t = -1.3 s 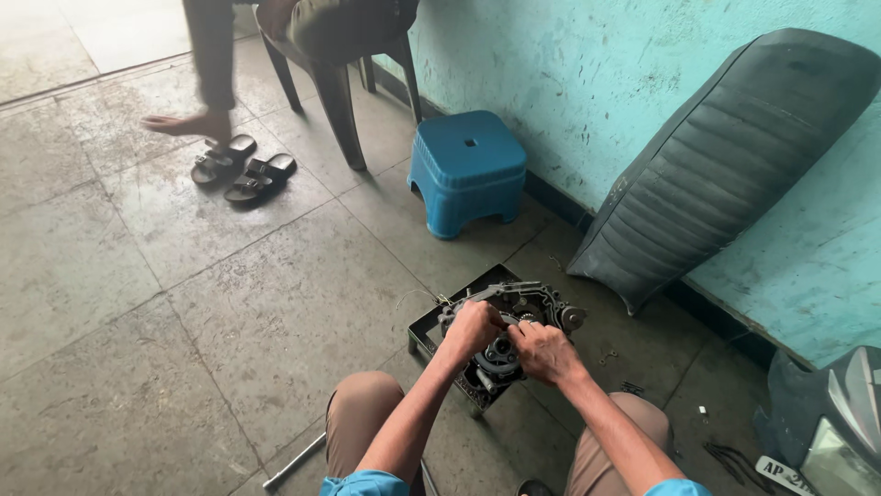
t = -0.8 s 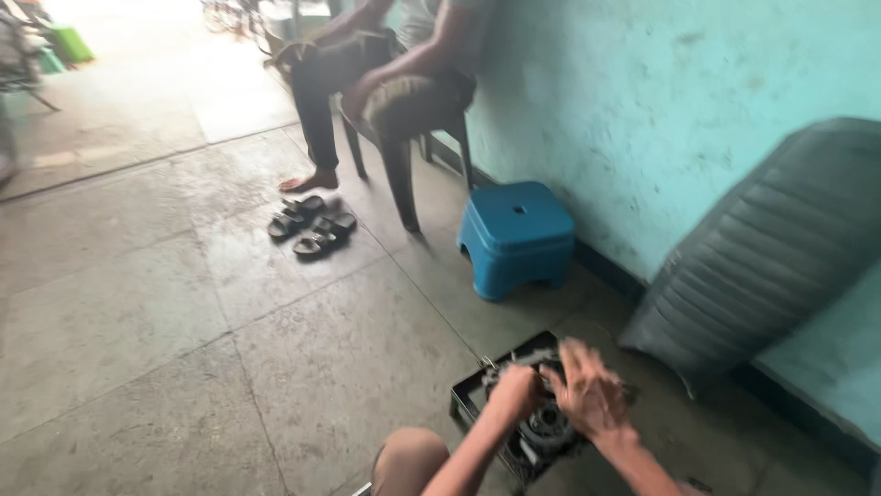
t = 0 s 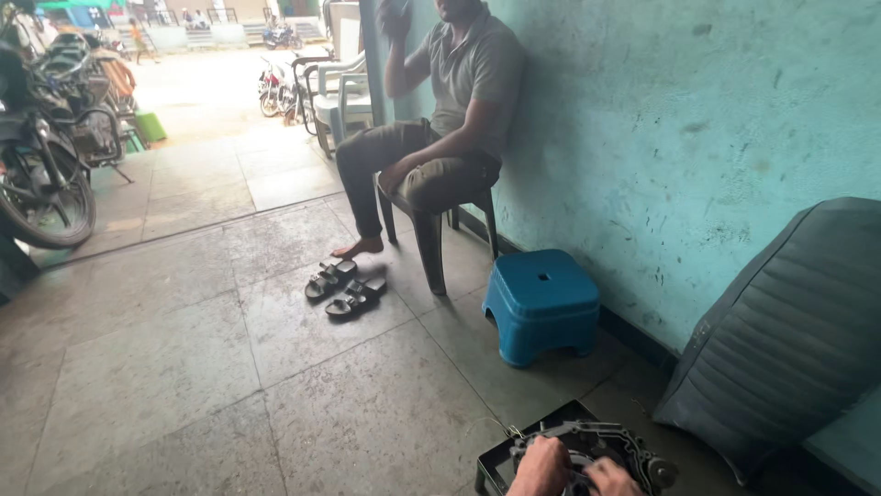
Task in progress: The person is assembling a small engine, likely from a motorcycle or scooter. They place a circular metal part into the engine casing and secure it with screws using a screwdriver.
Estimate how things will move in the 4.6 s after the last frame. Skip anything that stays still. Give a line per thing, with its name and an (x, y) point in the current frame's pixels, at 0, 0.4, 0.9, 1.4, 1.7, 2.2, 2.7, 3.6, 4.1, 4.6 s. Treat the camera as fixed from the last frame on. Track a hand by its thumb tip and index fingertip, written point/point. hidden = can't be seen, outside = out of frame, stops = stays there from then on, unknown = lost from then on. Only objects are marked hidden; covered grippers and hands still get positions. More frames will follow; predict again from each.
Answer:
round metal clutch assembly: (577, 485) outside outside outside outside outside outside outside outside outside
left hand: (563, 464)/(568, 461) (563, 479)/(564, 472) (566, 486)/(568, 480) (569, 490)/(564, 483) (570, 486)/(566, 481) (566, 484)/(562, 480) (566, 488)/(565, 481) (568, 491)/(567, 483) (570, 488)/(568, 480) (567, 473)/(564, 473)
right hand: (582, 473)/(569, 447) (588, 491)/(575, 473) (599, 493)/(580, 453) (569, 412)/(552, 373) outside/(586, 485) outside/(584, 491) outside/(595, 492) (587, 489)/outside (589, 485)/outside (570, 492)/(578, 484)

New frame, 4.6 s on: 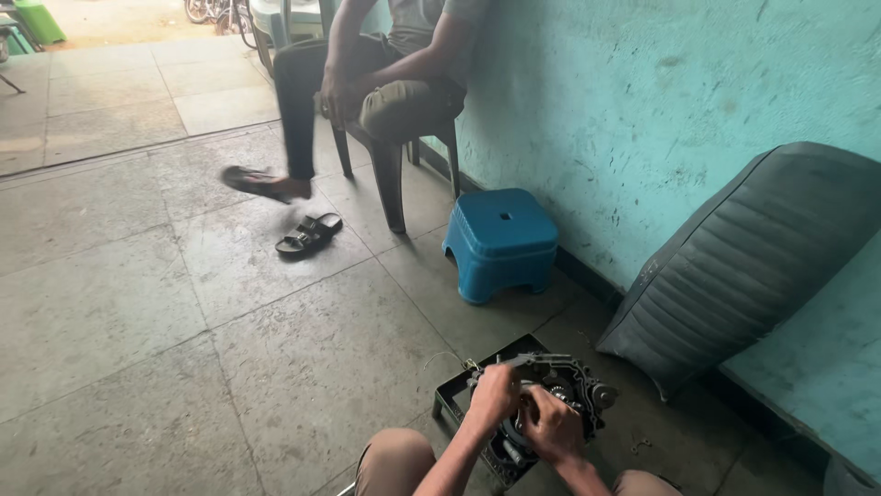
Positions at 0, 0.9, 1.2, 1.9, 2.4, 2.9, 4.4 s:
round metal clutch assembly: (526, 413) (533, 410) (522, 410) (525, 412) (526, 408) (510, 397) (489, 402)
left hand: (519, 380)/(516, 380) (520, 379)/(518, 375) (516, 394)/(519, 389) (517, 394)/(524, 389) (519, 399)/(524, 393) (449, 339)/(459, 325) outside
right hand: (521, 396)/(529, 389) (545, 376)/(548, 369) (528, 396)/(530, 388) (529, 404)/(526, 393) (529, 404)/(524, 395) (528, 388)/(533, 392) outside

